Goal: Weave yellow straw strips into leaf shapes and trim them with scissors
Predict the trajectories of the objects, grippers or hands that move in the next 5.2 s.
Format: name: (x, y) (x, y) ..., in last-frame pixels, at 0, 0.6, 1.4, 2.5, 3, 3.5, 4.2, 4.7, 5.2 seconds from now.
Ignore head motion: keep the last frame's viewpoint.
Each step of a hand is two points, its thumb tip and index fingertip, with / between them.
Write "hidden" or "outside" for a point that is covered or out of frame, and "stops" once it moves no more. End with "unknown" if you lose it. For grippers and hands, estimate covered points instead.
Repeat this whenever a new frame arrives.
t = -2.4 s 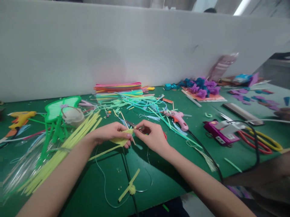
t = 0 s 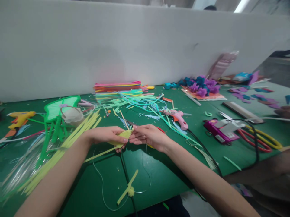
yellow woven leaf on a dark wire stem: (124, 136) (124, 137) (120, 142) (118, 138) (119, 128) (122, 130) (122, 129) (123, 131) (123, 133)
left hand: (129, 142)/(126, 144) (130, 144)/(126, 145) (129, 142)/(130, 144) (122, 138)/(117, 139) (122, 130)/(119, 130) (129, 130)/(121, 133) (127, 131)/(123, 133) (128, 131)/(124, 133) (128, 134)/(124, 135)
right hand: (133, 127)/(129, 134) (130, 131)/(130, 134) (129, 132)/(132, 135) (127, 136)/(129, 138) (130, 132)/(131, 131) (125, 138)/(125, 139) (136, 127)/(136, 129) (132, 134)/(129, 131) (133, 133)/(130, 133)

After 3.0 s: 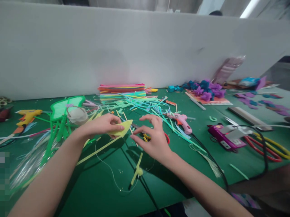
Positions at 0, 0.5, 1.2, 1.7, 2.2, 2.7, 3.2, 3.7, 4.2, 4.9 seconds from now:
yellow woven leaf on a dark wire stem: (122, 129) (126, 131) (126, 131) (126, 133) (127, 135) (128, 135) (128, 137) (127, 139) (130, 132) (134, 128)
left hand: (126, 131)/(122, 131) (133, 132)/(124, 134) (131, 133)/(126, 134) (131, 133)/(127, 135) (132, 136)/(128, 137) (129, 141)/(128, 136) (131, 141)/(131, 136) (130, 143)/(130, 138) (117, 146)/(120, 139) (116, 136)/(112, 139)
right hand: (134, 134)/(135, 133) (128, 140)/(129, 141) (140, 129)/(140, 131) (136, 136)/(133, 133) (136, 135)/(134, 135) (136, 140)/(134, 125) (132, 138)/(133, 130) (134, 132)/(134, 135) (140, 126)/(141, 128) (144, 123)/(144, 124)

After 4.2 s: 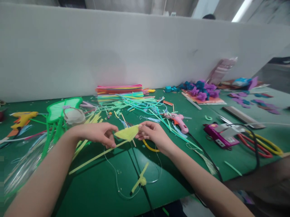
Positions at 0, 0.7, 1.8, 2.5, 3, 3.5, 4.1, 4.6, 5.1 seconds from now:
yellow woven leaf on a dark wire stem: (128, 133) (131, 128) (131, 126) (127, 134) (128, 133) (127, 134) (125, 135) stops
left hand: (115, 147)/(118, 140) (114, 137)/(110, 140) (104, 152)/(116, 142) unknown
right hand: (138, 127)/(138, 128) (141, 124)/(142, 124) (143, 121)/(142, 123) (140, 132)/(136, 126) (135, 134)/(132, 130) (133, 135)/(132, 128) (129, 144)/(127, 143) (129, 146)/(127, 145) (127, 142)/(125, 132)

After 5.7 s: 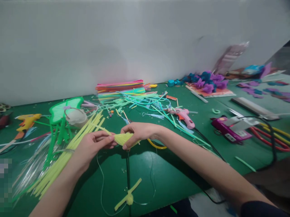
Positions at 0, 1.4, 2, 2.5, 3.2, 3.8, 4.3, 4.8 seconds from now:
yellow woven leaf on a dark wire stem: (123, 139) (125, 139) (125, 139) (126, 139) (123, 142) (124, 143) (114, 134) (108, 127)
left hand: (116, 136)/(116, 137) (112, 131)/(112, 135) (111, 132)/(111, 133) (101, 132)/(105, 128) (110, 138)/(109, 144) (113, 141)/(108, 146) (98, 128)/(102, 136) (105, 134)/(107, 123)
right hand: (124, 151)/(124, 142) (112, 137)/(114, 136) (112, 136)/(112, 137) (112, 136)/(113, 135) (110, 139)/(112, 136) (112, 140)/(112, 136) (116, 132)/(123, 136) (113, 125)/(113, 130)

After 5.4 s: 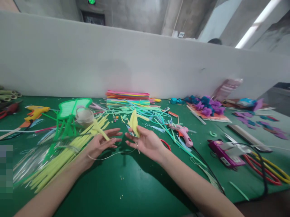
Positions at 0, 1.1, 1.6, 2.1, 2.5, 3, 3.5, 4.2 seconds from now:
yellow woven leaf on a dark wire stem: (133, 123) (111, 143) (112, 140) (116, 145) (117, 144) (118, 145) stops
scissors with red and yellow handles: (153, 142) (148, 141) (138, 140) (135, 141) (135, 140) (135, 143) (134, 145) (144, 129)
left hand: (117, 138)/(119, 130) (114, 135)/(117, 130) (114, 134)/(115, 125) (118, 136)/(118, 126) (119, 136)/(118, 128) (120, 137)/(118, 130) (121, 138)/(120, 132) (121, 138)/(121, 132)
right hand: (136, 127)/(133, 127) (150, 145)/(148, 139) (134, 150)/(136, 134) (134, 146)/(134, 133) (135, 145)/(135, 132) (136, 145)/(136, 140) (134, 147)/(136, 145) (142, 134)/(144, 128)

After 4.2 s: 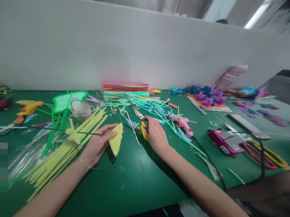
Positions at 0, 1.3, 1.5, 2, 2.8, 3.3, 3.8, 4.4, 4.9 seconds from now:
yellow woven leaf on a dark wire stem: (116, 139) (122, 154) (121, 153) (126, 150) (128, 147) (127, 145) (127, 148) (129, 141) (139, 128)
scissors with red and yellow handles: (143, 121) (148, 126) stops
left hand: (119, 131)/(119, 125) (127, 145)/(128, 140) (127, 144)/(127, 140) (124, 140)/(121, 144) (126, 146)/(120, 150) (123, 140)/(119, 147) (124, 141)/(119, 149) (122, 138)/(120, 142) (115, 129)/(119, 125)
right hand: (141, 126)/(143, 120) (131, 139)/(133, 140) (132, 135)/(130, 140) (133, 132)/(132, 135) (134, 130)/(133, 137) (130, 136)/(131, 143) (127, 142)/(124, 148) (130, 136)/(127, 141) (137, 130)/(138, 125)

